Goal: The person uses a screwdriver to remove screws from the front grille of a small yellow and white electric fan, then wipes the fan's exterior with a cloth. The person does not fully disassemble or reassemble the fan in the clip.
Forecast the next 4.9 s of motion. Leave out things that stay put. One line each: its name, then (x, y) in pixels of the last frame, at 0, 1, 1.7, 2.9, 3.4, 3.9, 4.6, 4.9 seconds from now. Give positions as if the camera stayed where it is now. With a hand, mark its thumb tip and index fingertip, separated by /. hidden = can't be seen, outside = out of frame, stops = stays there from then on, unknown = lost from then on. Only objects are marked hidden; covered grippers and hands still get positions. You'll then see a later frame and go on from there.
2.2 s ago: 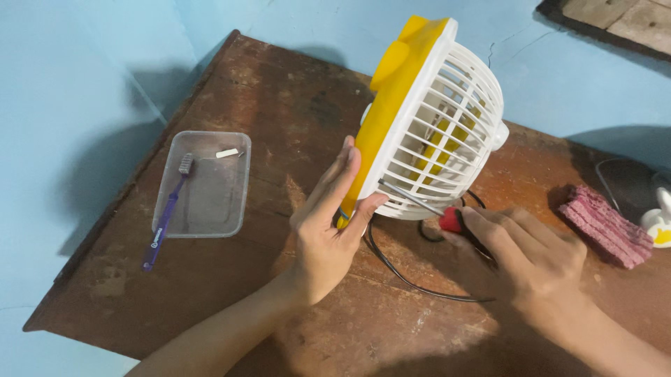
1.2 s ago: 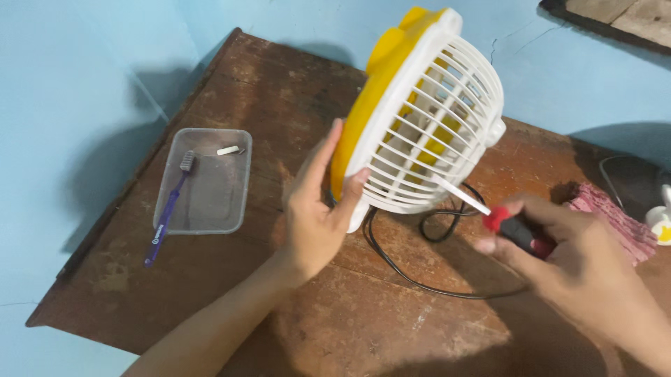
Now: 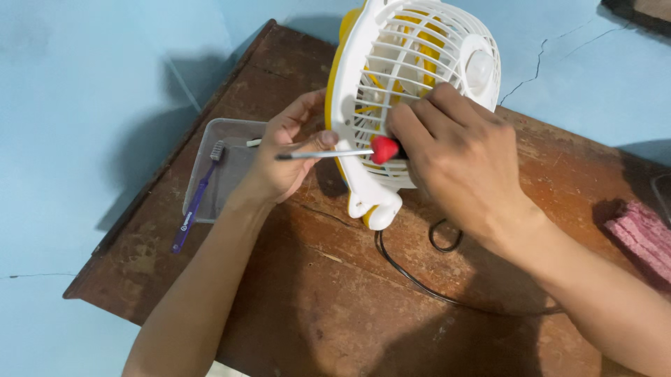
yellow and white electric fan: (407, 92) (418, 93) (414, 110) (436, 108) (449, 126) (444, 137) (443, 125) (451, 110)
red and black screwdriver: (384, 150) (415, 175) (586, 83) (551, 132) (555, 174) (546, 177) (552, 169) (564, 159)
left hand: (334, 136)/(336, 95) (351, 144)/(346, 94) (330, 123)/(332, 78) (345, 136)/(341, 97) (335, 139)/(337, 97) (248, 141)/(261, 133) (264, 142)/(260, 143) (266, 149)/(256, 148)
right hand: (409, 126)/(405, 125) (420, 146)/(431, 147) (543, 78)/(550, 61) (520, 124)/(519, 109) (508, 151)/(542, 134) (487, 161)/(531, 143) (501, 154)/(528, 134) (533, 144)/(546, 124)

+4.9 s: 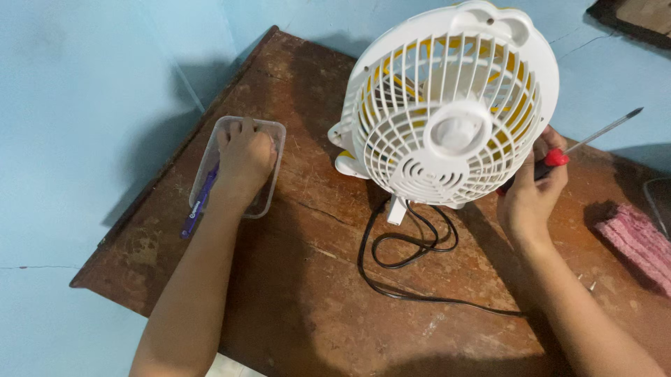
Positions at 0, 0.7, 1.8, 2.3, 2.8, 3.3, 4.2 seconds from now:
yellow and white electric fan: (449, 113) (441, 124) (425, 146) (425, 146) (422, 146) (420, 146) (438, 121)
red and black screwdriver: (555, 158) (545, 145) (513, 158) (514, 158) (507, 158) (508, 158) (543, 143)
left hand: (271, 151)/(261, 150) (338, 162)/(336, 153) (362, 212)/(367, 210) (363, 214)/(372, 209) (360, 225)/(360, 196) (356, 171)/(344, 162) (368, 164)/(355, 134)
right hand: (525, 144)/(537, 126) (526, 147)/(522, 139) (494, 161)/(490, 160) (497, 160)/(488, 156) (493, 159)/(490, 162) (491, 160)/(486, 151) (518, 135)/(521, 114)

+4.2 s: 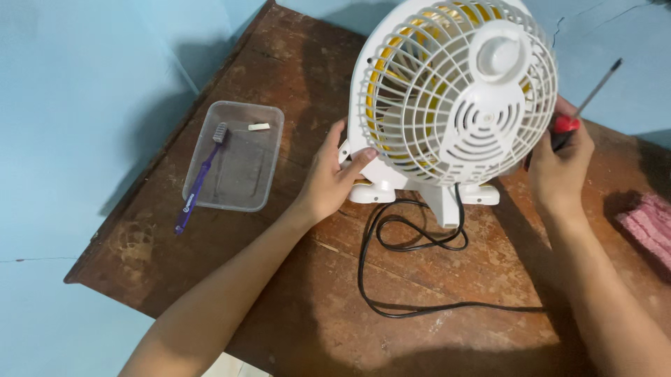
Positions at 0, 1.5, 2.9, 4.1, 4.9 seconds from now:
yellow and white electric fan: (449, 103) (438, 95) (418, 85) (407, 76) (403, 76)
red and black screwdriver: (565, 125) (398, 217) (403, 211) (409, 196) (403, 196)
left hand: (372, 151)/(358, 118) (368, 148)/(357, 117) (359, 145)/(338, 112) (357, 140)/(334, 111) (355, 139)/(334, 111)
right hand: (537, 116)/(541, 92) (418, 251)/(419, 226) (409, 245)/(435, 228) (424, 213)/(439, 188) (421, 223)/(435, 176)

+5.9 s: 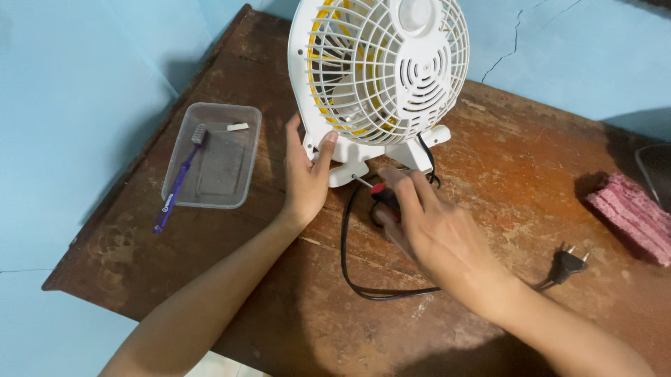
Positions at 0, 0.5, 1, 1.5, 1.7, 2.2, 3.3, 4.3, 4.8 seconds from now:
right hand: (384, 219)/(394, 175) (390, 221)/(392, 181) (391, 215)/(395, 172) (389, 215)/(396, 173) (391, 202)/(408, 166) (385, 209)/(410, 168) (391, 211)/(408, 166) (388, 217)/(404, 170) (392, 216)/(408, 184)

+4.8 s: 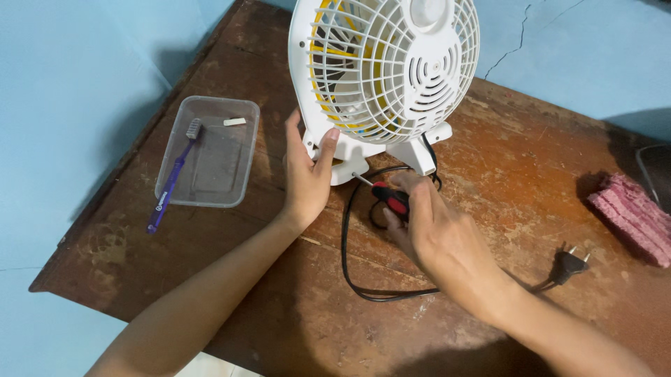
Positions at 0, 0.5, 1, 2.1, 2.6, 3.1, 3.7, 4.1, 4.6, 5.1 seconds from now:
yellow and white electric fan: (382, 71) (379, 70) (382, 69) (391, 78) (441, 84) (482, 93) (485, 101) (486, 98) (490, 100) (491, 103)
red and black screwdriver: (380, 188) (380, 190) (378, 192) (482, 157) (547, 113) (574, 226) (501, 239) (502, 234) (514, 241) (515, 264)
left hand: (333, 132)/(310, 102) (332, 131)/(308, 104) (334, 132)/(310, 104) (350, 151)/(316, 116) (385, 186)/(363, 129) (406, 191)/(402, 142) (420, 207)/(413, 155) (419, 204)/(415, 158) (420, 207)/(416, 158) (417, 211)/(411, 164)
right hand: (392, 215)/(410, 181) (396, 228)/(395, 178) (390, 210)/(405, 168) (474, 190)/(497, 178) (446, 187)/(534, 76) (516, 190)/(561, 184) (513, 190)/(532, 206) (516, 183)/(539, 197) (524, 190)/(545, 202) (524, 204)/(535, 216)

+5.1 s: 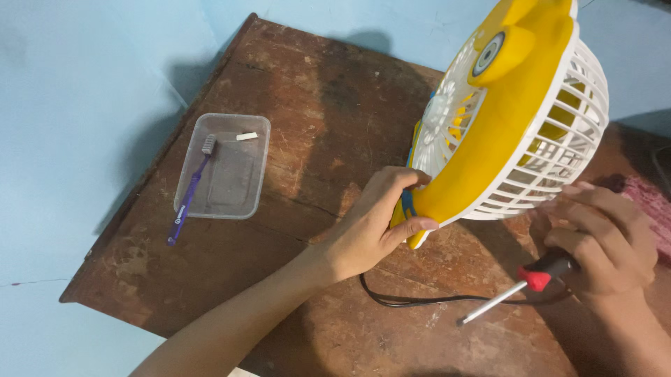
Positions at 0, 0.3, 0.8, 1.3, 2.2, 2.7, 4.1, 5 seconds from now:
yellow and white electric fan: (508, 117) (507, 113) (511, 112) (506, 115) (507, 120) (515, 122) (436, 113) (422, 104)
red and black screwdriver: (535, 279) (512, 274) (525, 269) (464, 275) (437, 249) (484, 257) (451, 235) (431, 230)
left hand: (434, 227)/(425, 179) (434, 222)/(425, 171) (435, 223)/(426, 170) (397, 228)/(398, 195) (410, 243)/(405, 190) (457, 250)/(420, 150) (357, 138)/(361, 117) (353, 142)/(351, 117)
right hand: (543, 216)/(555, 230) (520, 220)/(534, 228) (530, 209)/(547, 213) (458, 256)/(477, 249) (444, 246)/(440, 226) (476, 241)/(493, 236) (481, 266)/(486, 231) (456, 267)/(451, 224)

